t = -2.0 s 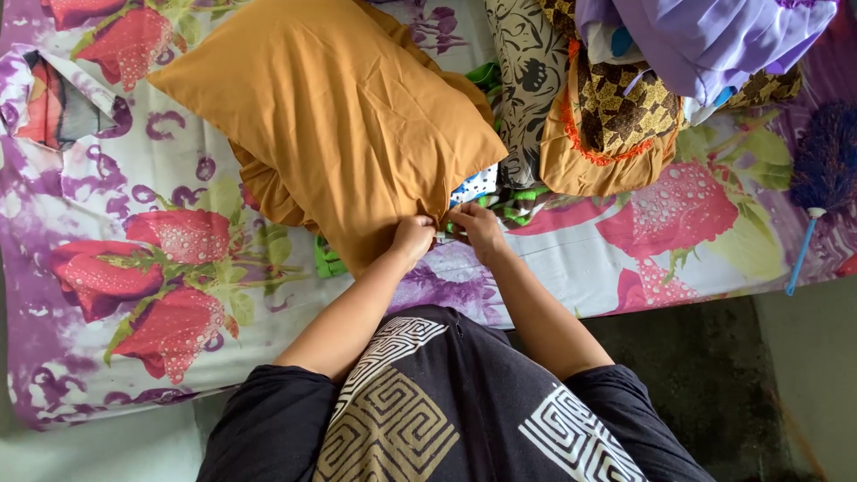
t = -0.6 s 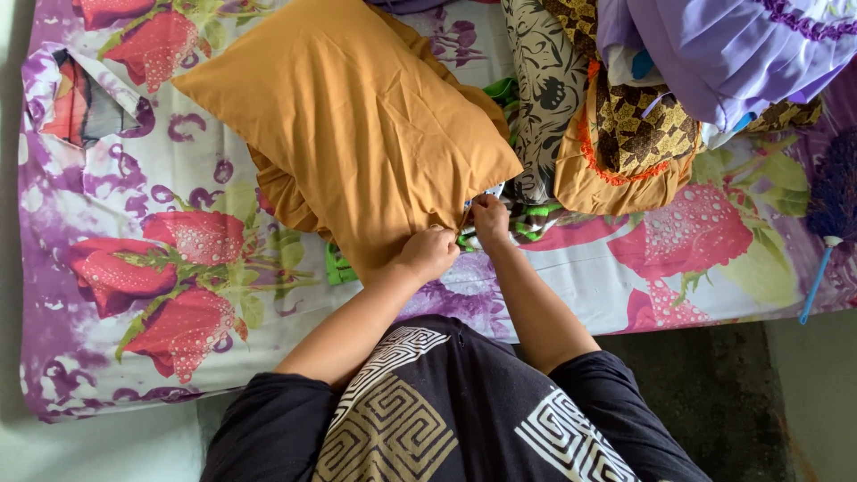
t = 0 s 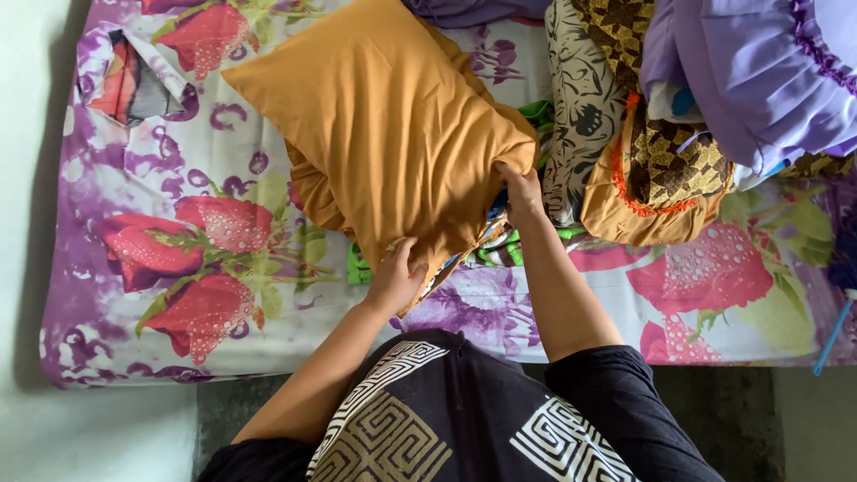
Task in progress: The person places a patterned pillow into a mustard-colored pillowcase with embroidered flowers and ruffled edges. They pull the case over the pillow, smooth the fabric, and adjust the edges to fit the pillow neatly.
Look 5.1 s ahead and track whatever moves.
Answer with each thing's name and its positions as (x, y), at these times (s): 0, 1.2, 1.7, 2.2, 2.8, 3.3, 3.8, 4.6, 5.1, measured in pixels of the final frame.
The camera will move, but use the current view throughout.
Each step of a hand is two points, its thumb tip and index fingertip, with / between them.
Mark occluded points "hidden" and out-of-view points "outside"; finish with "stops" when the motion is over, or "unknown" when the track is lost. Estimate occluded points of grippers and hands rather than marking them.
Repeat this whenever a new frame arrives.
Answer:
pillow in mustard embroidered case: (388, 141) (169, 258) (158, 262) (238, 232) (208, 236) (230, 230) (227, 232) (242, 235) (237, 238)
left hand: (426, 265)/(416, 238) (158, 263)/(98, 255) (134, 257)/(149, 260) (196, 205)/(112, 182) (228, 254)/(183, 220) (255, 258)/(219, 217) (253, 261)/(219, 220) (212, 253)/(162, 262) (202, 251)/(187, 271)
right hand: (499, 158)/(513, 160) (285, 257)/(296, 232) (232, 309)/(254, 277) (325, 298)/(358, 287) (242, 268)/(278, 224) (263, 260)/(280, 218) (264, 271)/(283, 230) (350, 318)/(378, 303) (323, 335)/(354, 300)

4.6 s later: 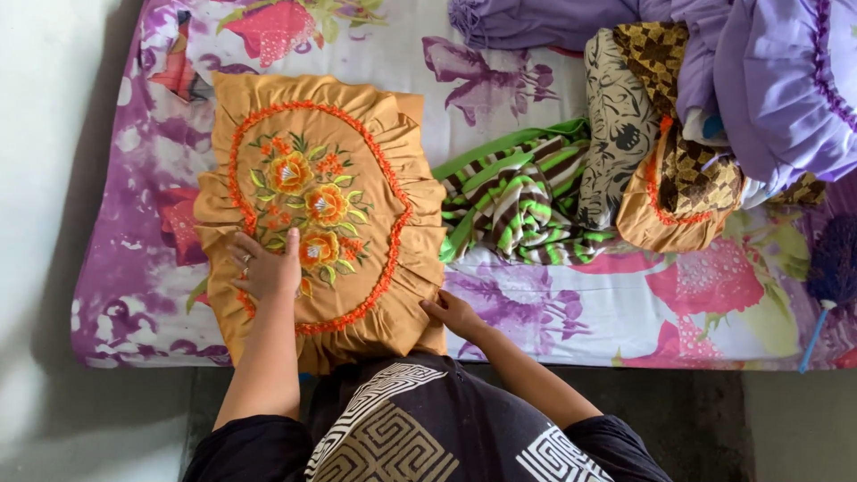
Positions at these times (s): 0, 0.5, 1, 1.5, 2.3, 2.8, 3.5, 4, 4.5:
pillow in mustard embroidered case: (321, 217) (324, 217) (351, 180) (406, 152) (402, 171) (396, 171) stops
purple ruffled pillow: (793, 83) (793, 83) (793, 83) (793, 83) (786, 87) (743, 59) (495, 43) stops
purple ruffled pillow: (699, 64) (699, 64) (699, 64) (699, 64) (699, 64) (699, 64) (790, 74) (802, 78) (766, 106)
left hand: (296, 230)/(240, 237) (286, 228)/(261, 248) (322, 169)/(314, 163) (462, 208)/(404, 179) (482, 218)/(415, 193) (474, 221)/(413, 195) stops
right hand: (418, 303)/(435, 294) (409, 313)/(426, 286) (450, 285)/(450, 268) (539, 251)/(548, 232) outside/(856, 148) (775, 54)/(793, 43) (691, 120)/(708, 89) (720, 135)/(754, 128) (602, 218)/(653, 180)

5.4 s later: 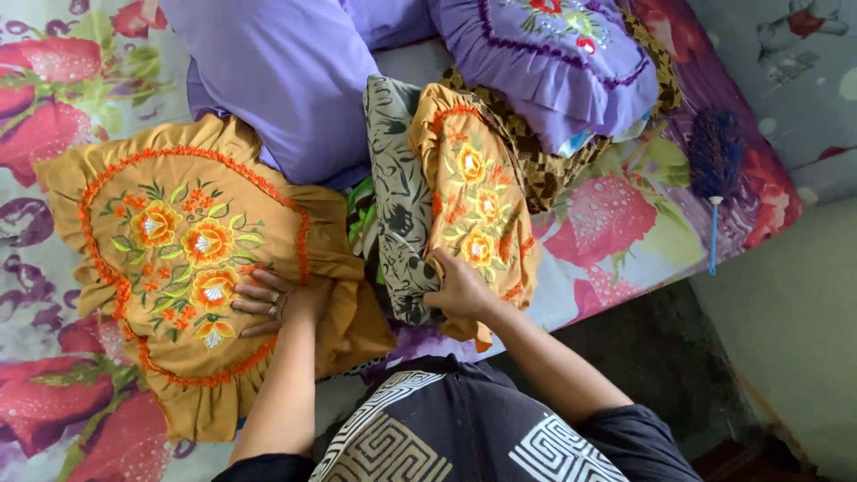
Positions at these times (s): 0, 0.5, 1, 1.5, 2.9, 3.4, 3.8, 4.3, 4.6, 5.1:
pillow in mustard embroidered case: (204, 265) (238, 372) stops
mustard ruffled pillowcase: (475, 208) (437, 276) (336, 288) (393, 238) hidden hidden hidden (186, 225) (193, 222) (188, 209)
black and cream patterned pillow: (399, 201) (413, 288) (413, 288) (413, 288) (413, 288) (413, 288) (413, 288) (418, 214) (425, 208) (441, 227)
left hand: (332, 274)/(253, 270) (389, 271)/(394, 265) (209, 237)/(194, 183) (370, 239)/(328, 212) unknown
right hand: (422, 304)/(423, 267) (426, 414)/(399, 388) (592, 343)/(582, 276) (497, 229)/(508, 209) unknown

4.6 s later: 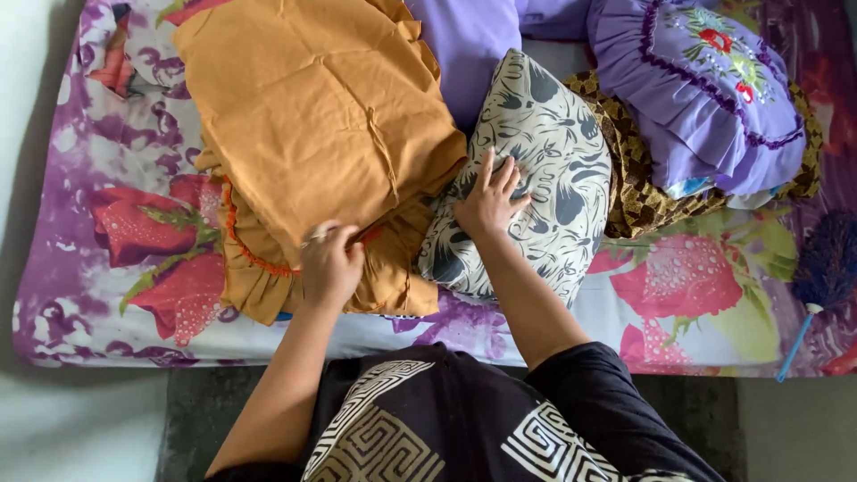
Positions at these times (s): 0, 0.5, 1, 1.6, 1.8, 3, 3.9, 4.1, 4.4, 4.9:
mustard ruffled pillowcase: (321, 120) (315, 113) (312, 102) (313, 100) (309, 97) (309, 98) (301, 106) (310, 107) (302, 110) (301, 54)
black and cream patterned pillow: (525, 187) (529, 213) (509, 266) (517, 278) (506, 296) (446, 236) (458, 251) (453, 254) (452, 260) (394, 218)
left hand: (356, 243)/(355, 230) (363, 223)/(359, 212) (377, 219)/(371, 207) (374, 173)/(368, 173) (376, 165)/(372, 163) (329, 206)/(328, 199) (365, 249)/(369, 241) (362, 263)/(362, 261) (382, 256)/(331, 236) (327, 114)/(287, 81)
right hand: (455, 206)/(493, 150) (522, 246)/(518, 213) (435, 298)/(464, 242) (451, 286)/(462, 256) (485, 324)/(480, 288) (426, 206)/(430, 186) (374, 203)/(388, 188) (400, 229)/(410, 201) (531, 267)/(555, 286) (484, 290)/(479, 287)

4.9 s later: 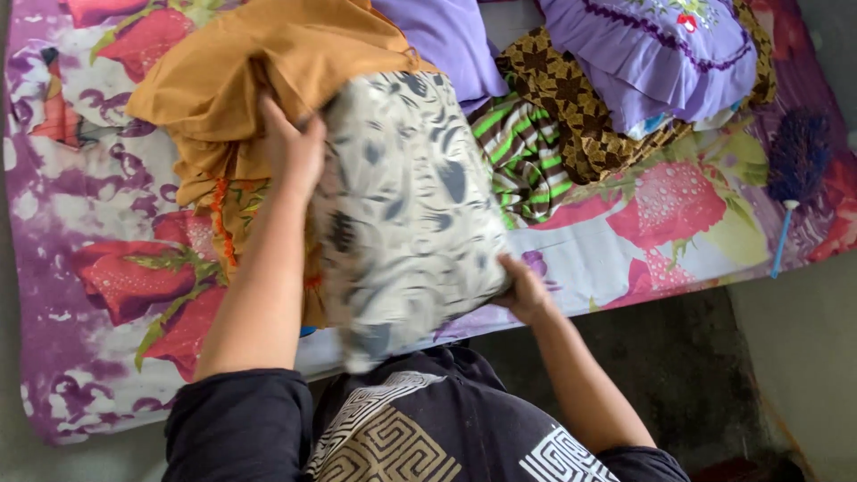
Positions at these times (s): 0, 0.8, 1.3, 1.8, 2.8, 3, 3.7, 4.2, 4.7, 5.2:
mustard ruffled pillowcase: (274, 60) (226, 90) (221, 80) (228, 71) (225, 84) (233, 89) (244, 100) (258, 91) (270, 99) (251, 87)
black and cream patterned pillow: (404, 208) (297, 261) (314, 255) (326, 232) (315, 254) (317, 256) (318, 255) (325, 250) (338, 257) (322, 242)
left hand: (315, 117)/(264, 92) (153, 251)/(128, 245) (235, 183)/(164, 156) (225, 155)/(193, 147) (231, 169)/(224, 167) (251, 177)/(246, 181) (174, 216)/(165, 198) (185, 186)/(177, 163) (209, 215)/(205, 204) (198, 192)/(180, 170)
right hand: (501, 258)/(493, 257) (413, 343)/(425, 341) (352, 112)/(355, 77) (372, 76)/(370, 72) (304, 123)/(293, 117) (317, 137)/(319, 138) (382, 120)/(376, 105) (411, 134)/(413, 133) (427, 165)/(429, 161) (399, 138)/(391, 121)

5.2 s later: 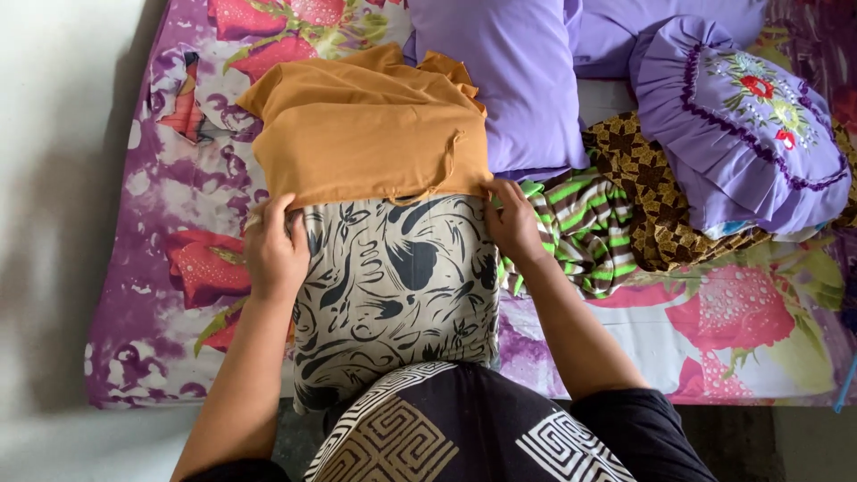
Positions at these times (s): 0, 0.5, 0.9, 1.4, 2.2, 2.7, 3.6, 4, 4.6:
mustard ruffled pillowcase: (368, 134) (371, 151) (369, 156) (367, 154) (367, 156) (364, 155) (365, 161) (360, 154) (358, 156)
black and cream patterned pillow: (395, 284) (396, 305) (398, 311) (389, 309) stops
left hand: (297, 215)/(290, 195) (328, 256)/(330, 258) (352, 267)/(346, 262) (375, 263)/(373, 259) (285, 227)/(280, 219) (285, 259)/(284, 258) (282, 279)/(280, 266) (283, 262)/(284, 245) (300, 258)/(302, 259)
right hand: (485, 201)/(483, 184) (471, 234)/(464, 235) (461, 244)/(454, 223) (415, 240)/(412, 236) (485, 205)/(485, 190) (473, 210)/(478, 195) (488, 240)/(483, 233) (470, 223)/(467, 211) (452, 217)/(449, 212)

